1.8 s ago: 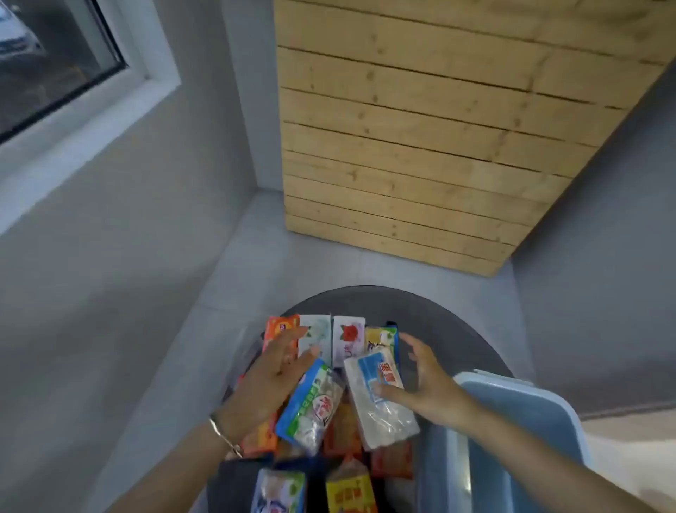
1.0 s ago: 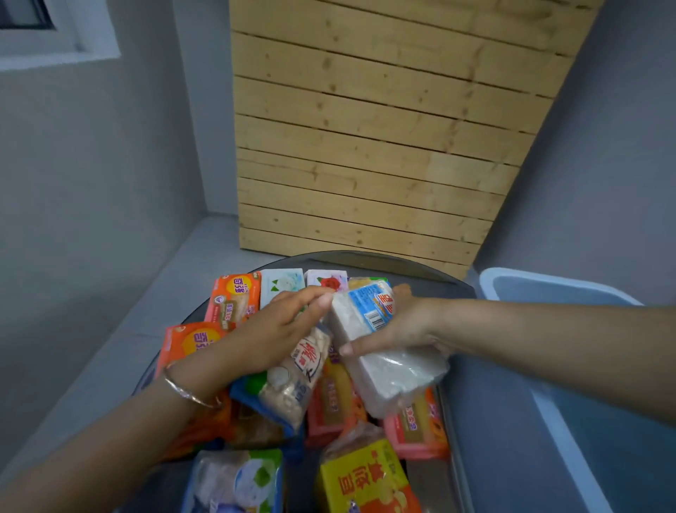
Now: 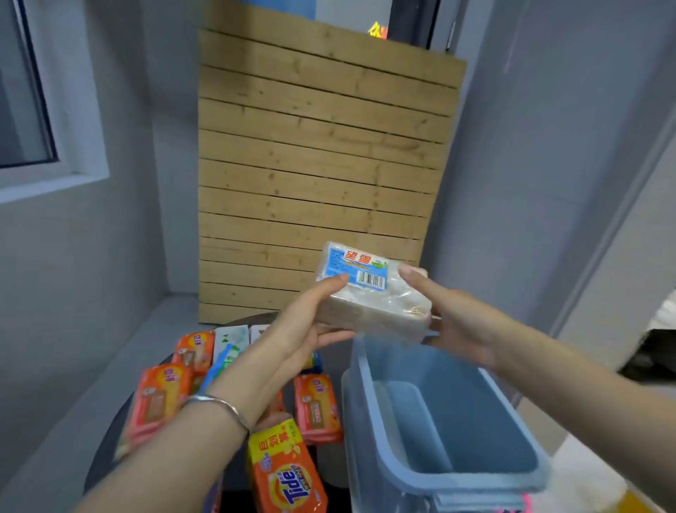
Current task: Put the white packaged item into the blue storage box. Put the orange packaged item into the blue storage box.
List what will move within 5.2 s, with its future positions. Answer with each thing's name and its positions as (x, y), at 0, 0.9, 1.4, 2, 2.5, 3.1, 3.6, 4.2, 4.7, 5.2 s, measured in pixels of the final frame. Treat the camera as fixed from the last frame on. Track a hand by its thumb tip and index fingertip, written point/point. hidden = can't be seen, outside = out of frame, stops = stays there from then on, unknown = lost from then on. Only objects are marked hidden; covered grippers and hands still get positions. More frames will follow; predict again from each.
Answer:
white soap pack with blue label: (374, 293) (407, 369) (399, 389) (394, 389) (402, 386) stops
orange Tide soap pack: (285, 471) (285, 471) (285, 471) (285, 471) (285, 471) (286, 480) (315, 381) (424, 371) (402, 426) (394, 441)
left hand: (350, 281)/(354, 282) (375, 342)/(375, 336) (370, 343)/(369, 336) (367, 341)/(365, 336) (311, 360)/(304, 345) (273, 454)/(271, 436) (298, 349)/(306, 315) (382, 316)/(377, 290) (372, 350)/(358, 314) (373, 350)/(358, 314)
right hand: (394, 271)/(390, 288) (408, 357)/(414, 370) (394, 375)/(402, 395) (389, 389)/(416, 400) (379, 331)/(373, 336) (284, 451)/(278, 451) (330, 373)/(330, 314) (430, 355)/(417, 365) (402, 408)/(389, 415) (388, 417)/(381, 430)

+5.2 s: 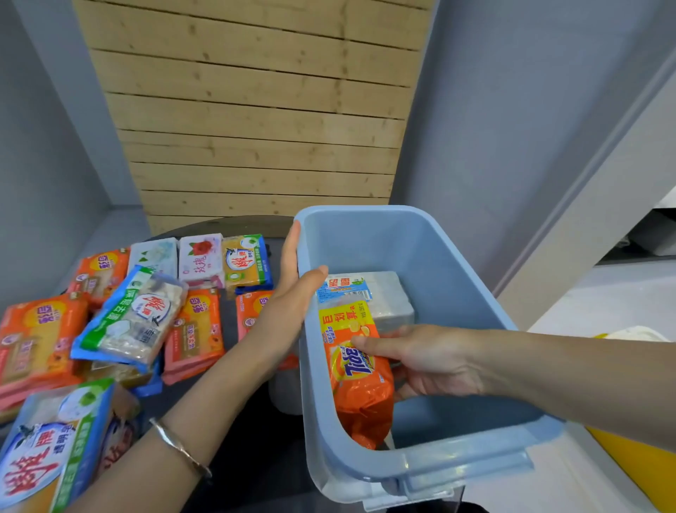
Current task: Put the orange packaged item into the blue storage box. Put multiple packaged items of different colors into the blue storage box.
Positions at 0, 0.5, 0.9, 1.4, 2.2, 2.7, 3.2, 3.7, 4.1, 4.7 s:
thick yellow soap multipack: (61, 450) (61, 450) (61, 450) (65, 476) (221, 282) (431, 283) (423, 328) (418, 366) (417, 367) (417, 374)
left hand: (323, 262)/(301, 213) (322, 261)/(300, 213) (250, 270)/(229, 222) (24, 425)/(40, 391) (187, 254)/(179, 198) (440, 239)/(411, 243) (430, 297)/(421, 298) (416, 324)/(397, 327) (403, 300)/(395, 291) (332, 293)/(309, 257)
right hand: (347, 342)/(340, 355) (341, 354)/(337, 361) (330, 287)/(328, 262) (31, 453)/(53, 436) (220, 282)/(205, 265) (469, 251)/(452, 231) (433, 276)/(435, 230) (434, 268)/(438, 227) (433, 271)/(435, 228) (365, 348)/(394, 304)

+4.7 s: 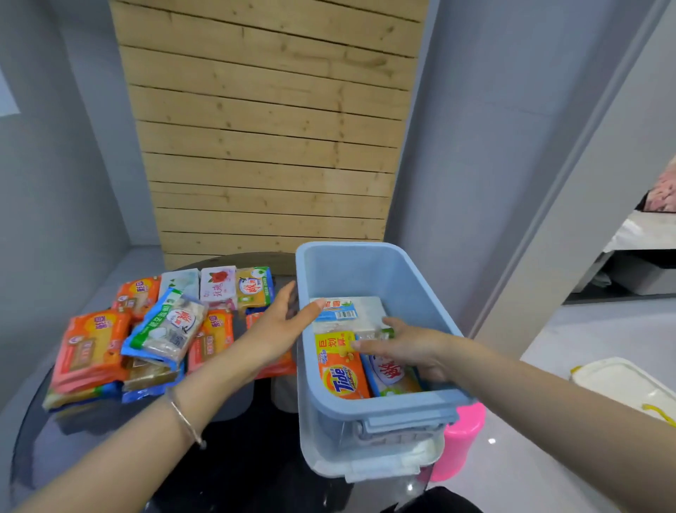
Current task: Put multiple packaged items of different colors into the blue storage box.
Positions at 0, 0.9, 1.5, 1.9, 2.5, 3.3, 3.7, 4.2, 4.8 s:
thick yellow soap multipack: (389, 370) (376, 351) stops
pale soap in blue-green wrapper: (167, 328) (167, 328) (176, 323) (171, 289) (369, 262) (382, 384) (381, 405) (376, 413) (378, 421)
left hand: (322, 303)/(307, 279) (296, 290)/(285, 276) (154, 319)/(150, 315) (152, 288)/(147, 270) (309, 235)/(320, 234) (317, 266)/(318, 254) (315, 270)/(322, 257) (327, 273)/(326, 254) (331, 280)/(330, 257)
right hand: (347, 347)/(374, 319) (339, 322)/(371, 290) (184, 325)/(195, 333) (170, 294)/(171, 297) (381, 259)/(363, 237) (376, 388)/(365, 386) (364, 391)/(360, 394) (355, 397)/(350, 392) (344, 412)/(361, 394)

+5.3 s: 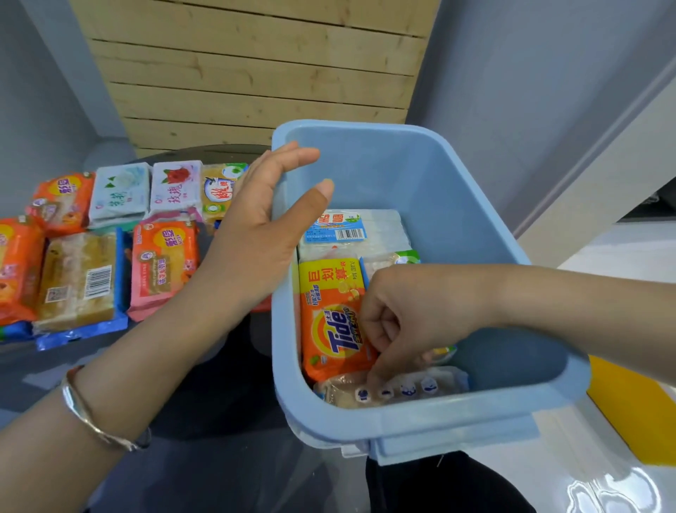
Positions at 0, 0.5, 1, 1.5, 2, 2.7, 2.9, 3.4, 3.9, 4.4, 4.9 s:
yellow soap in blue-edged wrapper: (82, 286) (82, 286) (82, 286) (70, 309) (50, 323) (114, 291) (130, 285) (60, 315) outside (372, 176) (348, 291)
yellow soap in blue-edged wrapper: outside outside outside outside outside outside outside outside outside (162, 166) (207, 173)
orange wrapped soap bar: (16, 270) (16, 270) (25, 267) (0, 293) outside (122, 327) (115, 336) (99, 351) stops
left hand: (328, 182)/(324, 144) (116, 180)/(124, 155) outside/(6, 276) outside outside (89, 323)/(81, 294) (103, 338)/(77, 301) (22, 318)/outside outside (159, 140)/(158, 142) (206, 145)/(186, 140)
right hand: (360, 387)/(387, 358) (195, 184)/(212, 188) (46, 253)/(123, 242) (31, 340)/(72, 274) (26, 322)/(82, 252) (104, 286)/(134, 247) (132, 275)/(147, 252) (93, 292)/(88, 286) (34, 255)/(46, 247) (376, 143)/(364, 153) (333, 257)/(335, 233)

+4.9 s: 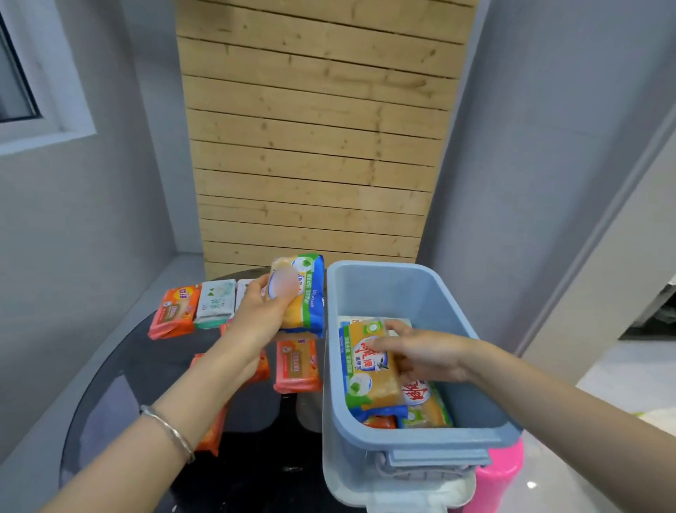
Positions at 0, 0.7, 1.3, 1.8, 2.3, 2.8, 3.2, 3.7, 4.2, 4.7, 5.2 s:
yellow soap in blue-edged wrapper: (372, 366) (373, 390) (374, 388) (380, 376) (378, 393) (375, 395) (375, 388) stops
yellow soap in blue-edged wrapper: (297, 293) (399, 306) (430, 355) (432, 351) (436, 388) stops
orange wrapped soap bar: (209, 413) (209, 413) (209, 413) (209, 413) (209, 413) (209, 413) (209, 413) (209, 413) (211, 385) (301, 265) (365, 306)
orange wrapped soap bar: (254, 360) (254, 360) (254, 360) (254, 360) (254, 360) (254, 360) (254, 360) (254, 360) (254, 360) (243, 354) (246, 348)
left hand: (297, 278)/(282, 273) (395, 301)/(369, 260) (395, 361)/(365, 351) (391, 357)/(376, 363) (388, 368)/(369, 364) (379, 371)/(368, 360) (376, 344)/(376, 317) (217, 360)/(205, 333) (199, 363)/(207, 378) (259, 322)/(244, 328) (270, 343)/(232, 327)
right hand: (362, 346)/(363, 331) (400, 242)/(379, 254) (398, 299)/(405, 320) (425, 333)/(411, 326) (407, 365)/(406, 366) (410, 373)/(408, 367) (399, 338)/(386, 321) (229, 328)/(240, 315) (198, 373)/(224, 371) (301, 258)/(302, 259) (364, 300)/(367, 300)

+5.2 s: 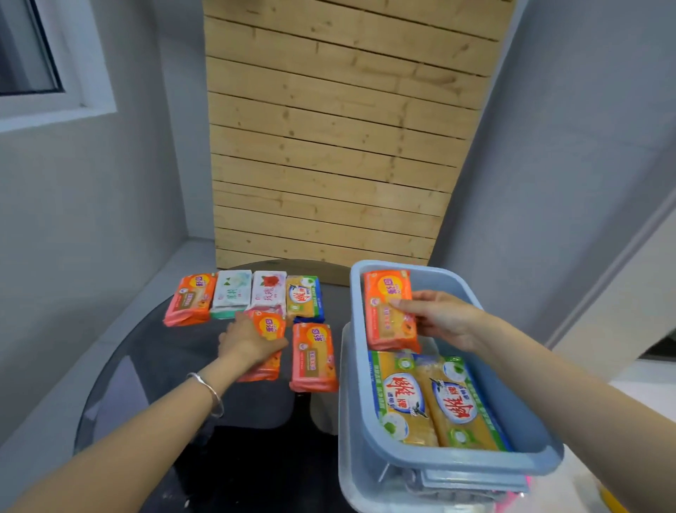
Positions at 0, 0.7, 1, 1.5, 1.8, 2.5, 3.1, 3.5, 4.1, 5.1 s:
orange wrapped soap bar: (390, 310) (386, 330) (388, 336) stops
orange wrapped soap bar: (262, 343) (302, 265) (415, 274) (435, 319) (430, 334) (425, 334) (425, 351) stops
orange wrapped soap bar: (191, 299) (191, 299) (191, 299) (191, 299) (191, 299) (191, 299) (191, 299) (195, 298) (199, 293) (326, 257)
small yellow soap pack: (303, 298) (303, 298) (303, 298) (303, 298) (303, 298) (303, 298) (303, 298) (301, 298) (304, 297) (385, 311)
left hand: (286, 339)/(247, 319) (303, 239)/(280, 216) (414, 252)/(397, 234) (434, 293)/(418, 285) (423, 313)/(413, 303) (429, 352)/(417, 307) (277, 300)/(262, 274) (206, 289)/(181, 303) (203, 289)/(185, 276) (331, 258)/(307, 240)
right hand: (389, 303)/(390, 303) (387, 309)/(394, 318) (462, 246)/(458, 250) (439, 266)/(441, 272) (439, 267)/(440, 275) (434, 273)/(436, 278) (310, 268)/(320, 258) (271, 282)/(297, 284) (290, 283)/(325, 282) (386, 302)/(391, 310)

